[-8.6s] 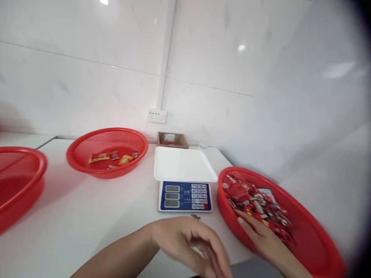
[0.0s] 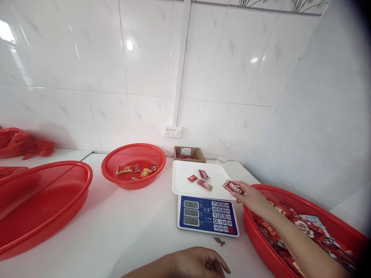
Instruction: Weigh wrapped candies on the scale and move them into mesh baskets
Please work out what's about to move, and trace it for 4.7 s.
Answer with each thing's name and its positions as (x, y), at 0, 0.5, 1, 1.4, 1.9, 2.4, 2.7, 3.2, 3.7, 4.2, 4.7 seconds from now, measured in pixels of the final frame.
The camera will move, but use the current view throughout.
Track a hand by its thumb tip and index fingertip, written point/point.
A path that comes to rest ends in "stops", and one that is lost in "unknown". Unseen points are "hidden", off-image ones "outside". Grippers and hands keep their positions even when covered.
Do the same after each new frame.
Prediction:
red packet with white lettering: (233, 187) (220, 186) (215, 186) (215, 186) (213, 180) (268, 197) hidden hidden hidden hidden hidden
red and yellow snack packet: hidden hidden hidden hidden hidden hidden (271, 215) (277, 212) (226, 170) (218, 184) (218, 184)
right hand: (231, 191)/(228, 184) (220, 188)/(218, 180) (247, 193)/(244, 191) (235, 194)/(230, 187) (216, 187)/(210, 177) (271, 191)/(262, 192) (276, 223)/(268, 207) (284, 218)/(277, 214) (235, 176)/(227, 169) (247, 195)/(245, 199) (272, 245)/(253, 237)

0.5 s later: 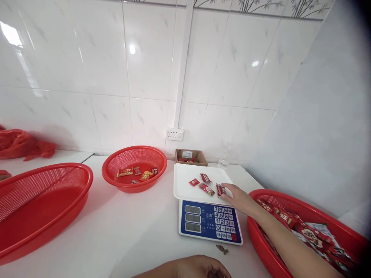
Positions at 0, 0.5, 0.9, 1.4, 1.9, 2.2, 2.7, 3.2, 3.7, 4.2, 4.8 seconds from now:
red packet with white lettering: (222, 191) (218, 190) (218, 190) (215, 185) (273, 204) hidden hidden hidden hidden hidden hidden
red and yellow snack packet: hidden hidden hidden hidden hidden (276, 223) (283, 220) (229, 174) (221, 189) stops
right hand: (222, 193)/(220, 184) (251, 198)/(248, 196) (238, 199)/(233, 192) (218, 191)/(212, 181) (276, 197)/(266, 198) (282, 232)/(272, 214) (291, 227)/(283, 221) (238, 181)/(229, 174) (250, 201)/(248, 205) (278, 256)/(257, 245) (326, 250)/(312, 244)

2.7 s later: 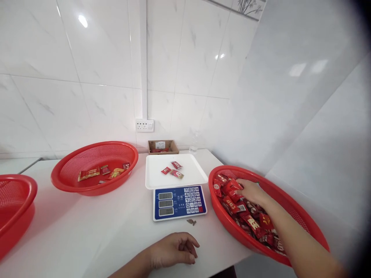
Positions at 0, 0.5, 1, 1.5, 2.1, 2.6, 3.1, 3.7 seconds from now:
red and yellow snack packet: (233, 187) (194, 159) (189, 173) stops
right hand: (237, 191)/(233, 188) (201, 163)/(194, 158) (211, 178)/(210, 182) (229, 214)/(217, 211) (256, 201)/(250, 199) (245, 196)/(236, 192) unknown

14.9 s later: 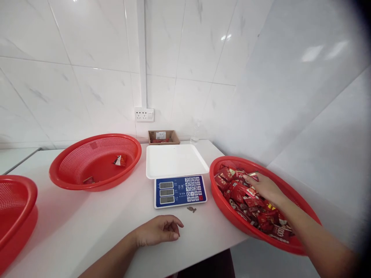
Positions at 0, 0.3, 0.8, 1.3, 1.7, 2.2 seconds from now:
long red and gold candy: (253, 177) (245, 166) (192, 154) (184, 160) stops
right hand: (243, 175)/(247, 181) (234, 163)/(234, 167) (188, 156)/(188, 151) (218, 160)/(215, 155) (233, 193)/(228, 184) (240, 173)/(237, 167)

